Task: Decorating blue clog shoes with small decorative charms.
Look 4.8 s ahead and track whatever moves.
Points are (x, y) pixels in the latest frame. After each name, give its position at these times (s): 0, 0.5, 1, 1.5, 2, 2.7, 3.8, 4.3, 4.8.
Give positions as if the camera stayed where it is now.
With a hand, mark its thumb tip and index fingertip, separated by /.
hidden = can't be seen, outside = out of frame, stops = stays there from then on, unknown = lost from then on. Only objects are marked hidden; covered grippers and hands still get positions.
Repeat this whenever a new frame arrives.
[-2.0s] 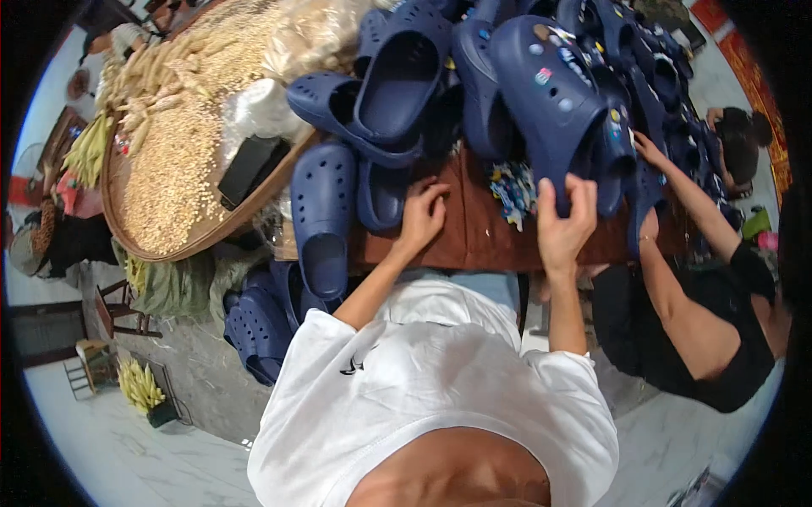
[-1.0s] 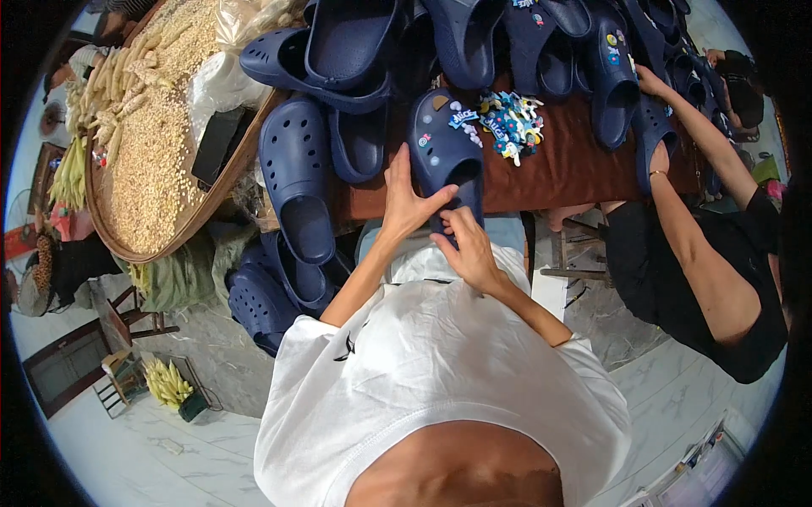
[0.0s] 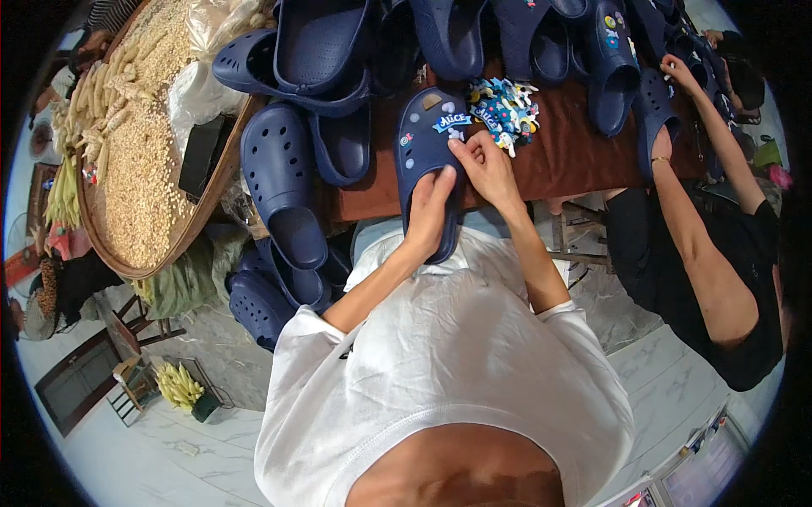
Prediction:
blue Alice banner charm: (452, 122) (455, 123) (452, 121) (454, 121) (453, 120) (454, 124) (473, 126) (482, 117) (491, 108)
left hand: (452, 171)/(457, 159) (444, 157)/(445, 151) (442, 154)/(441, 149) (440, 156)/(446, 146) (442, 153)/(452, 142) (446, 158)/(449, 143) (455, 163)/(458, 144) (453, 159)/(456, 140) (440, 162)/(447, 143)
right hand: (451, 143)/(470, 154) (457, 144)/(471, 150) (491, 126)/(496, 130) (444, 138)/(474, 143) (472, 133)/(476, 137) (455, 125)/(472, 114) (448, 119)/(477, 116) (487, 105)/(494, 111) (467, 108)/(497, 92)

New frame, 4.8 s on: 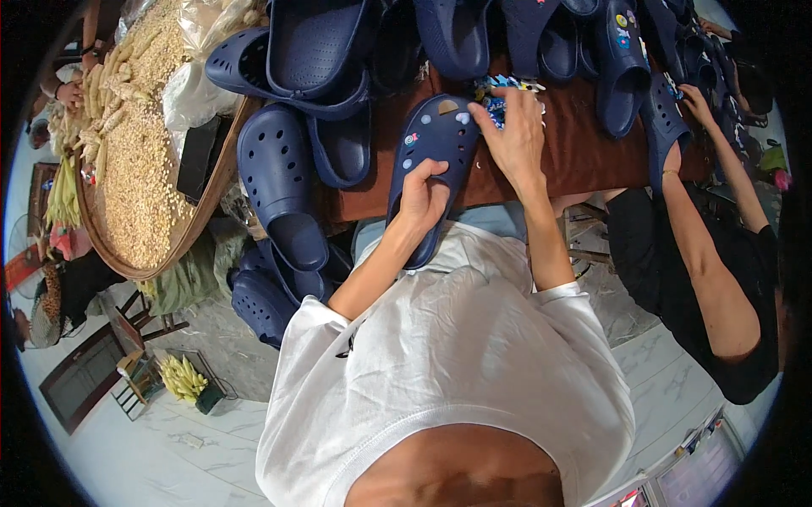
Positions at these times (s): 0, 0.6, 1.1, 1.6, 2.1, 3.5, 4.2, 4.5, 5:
small pink and blue charm: (411, 138) (411, 139) (412, 140) (420, 144) (426, 142) stops
left hand: (442, 164)/(449, 144) (439, 168)/(437, 170) (439, 172)/(435, 177) (445, 180)/(439, 183) (455, 200)/(447, 190) (446, 185)/(453, 155) (446, 170)/(451, 154) (425, 169)/(434, 156) (423, 169)/(433, 153)
right hand: (470, 108)/(502, 91) (472, 111)/(477, 102) (472, 108)/(480, 92) (447, 123)/(460, 116) (458, 120)/(472, 116) (451, 134)/(452, 119) (456, 127)/(457, 115) (501, 99)/(504, 91) (440, 148)/(437, 134)

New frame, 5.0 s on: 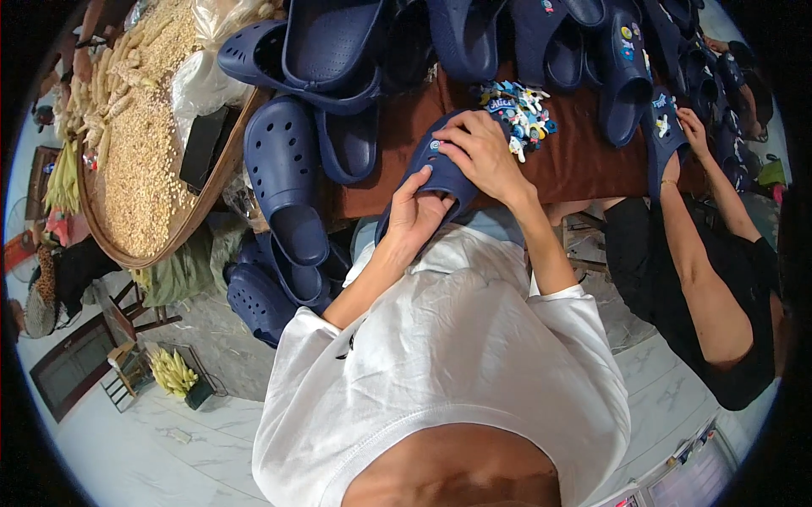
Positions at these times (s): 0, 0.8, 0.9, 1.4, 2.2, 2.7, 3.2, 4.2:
navy clog with Alice-themed charms: (443, 177) (438, 178) (436, 177) (434, 174) (424, 172) (424, 168) (423, 157) (439, 155)
left hand: (427, 169)/(436, 155) (421, 162)/(443, 156) (419, 159)/(442, 153) (413, 172)/(429, 170) (417, 180)/(442, 175) (422, 179)/(443, 174) (428, 171)/(441, 164) (403, 177)/(421, 165)
right hand: (445, 149)/(442, 135) (443, 162)/(452, 148) (459, 145)/(468, 135) (473, 134)/(480, 127) (437, 183)/(465, 170) (439, 181)/(467, 173) (451, 163)/(460, 161) (520, 125)/(526, 116)

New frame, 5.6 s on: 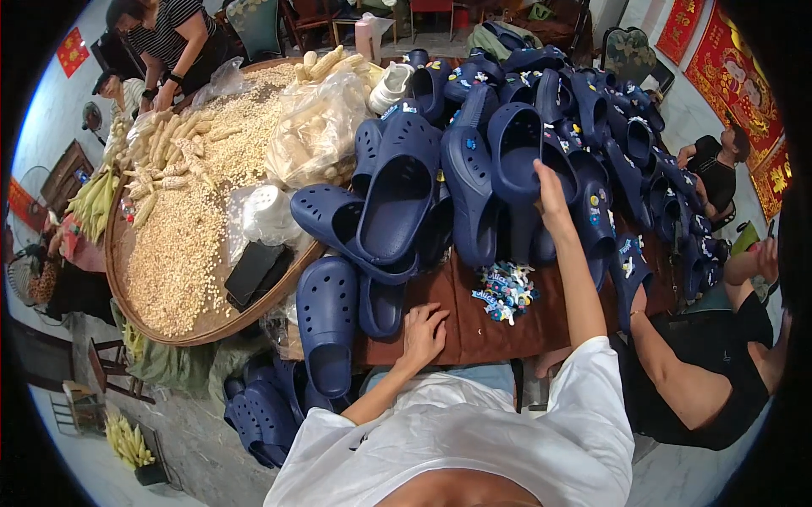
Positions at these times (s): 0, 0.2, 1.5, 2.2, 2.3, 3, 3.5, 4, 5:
navy clog with flower charms: (469, 77) (469, 77) (470, 79) (468, 80) (464, 79) (507, 97) (506, 304) (432, 336) (438, 330)
blue flower charm: hidden hidden hidden hidden hidden (502, 104) (506, 317) (449, 314) (457, 309)
left hand: (441, 326)/(445, 313) (442, 326)/(446, 312) (442, 325)/(445, 313) (442, 325)/(445, 311) (440, 325)/(443, 311) (437, 319)/(440, 307) (429, 332)/(430, 301) (406, 357)/(403, 334) (420, 361)/(423, 347)
right hand: (534, 163)/(529, 166) (543, 157)/(550, 154) (461, 105)/(484, 80) (461, 109)/(484, 81) (461, 101)/(480, 76) (537, 99)/(584, 60) (530, 301)/(557, 251) (460, 296)/(462, 269) (474, 269)/(501, 247)

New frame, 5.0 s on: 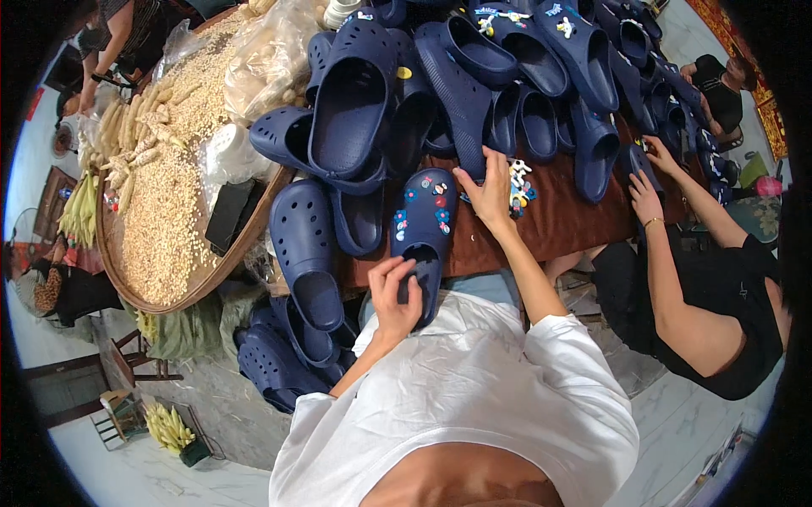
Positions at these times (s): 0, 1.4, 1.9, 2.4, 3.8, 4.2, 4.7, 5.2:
left hand: (409, 277)/(410, 262) (425, 248)/(432, 237) (428, 239)/(436, 236) (428, 237)/(434, 237) (430, 234)/(429, 226) (432, 234)/(431, 227) (417, 265)/(424, 263) outside
right hand: (459, 171)/(487, 145) (441, 226)/(445, 216) (434, 231)/(453, 229) (463, 220)/(468, 219) (478, 203)/(483, 191) (471, 208)/(473, 197) (446, 216)/(445, 209) (454, 234)/(453, 221)

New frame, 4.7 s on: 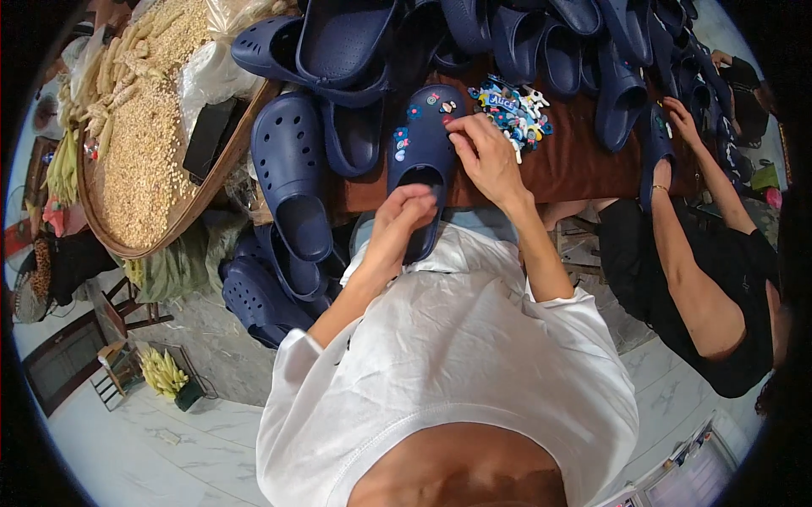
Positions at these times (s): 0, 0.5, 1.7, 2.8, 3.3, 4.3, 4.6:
left hand: (420, 191)/(427, 189) outside unknown
right hand: (455, 139)/(455, 131) (462, 161)/(461, 146) (448, 112)/(453, 100) (442, 124)/(450, 112) (431, 113)/(455, 101) (443, 104)/(454, 99) (428, 112)/(458, 101)

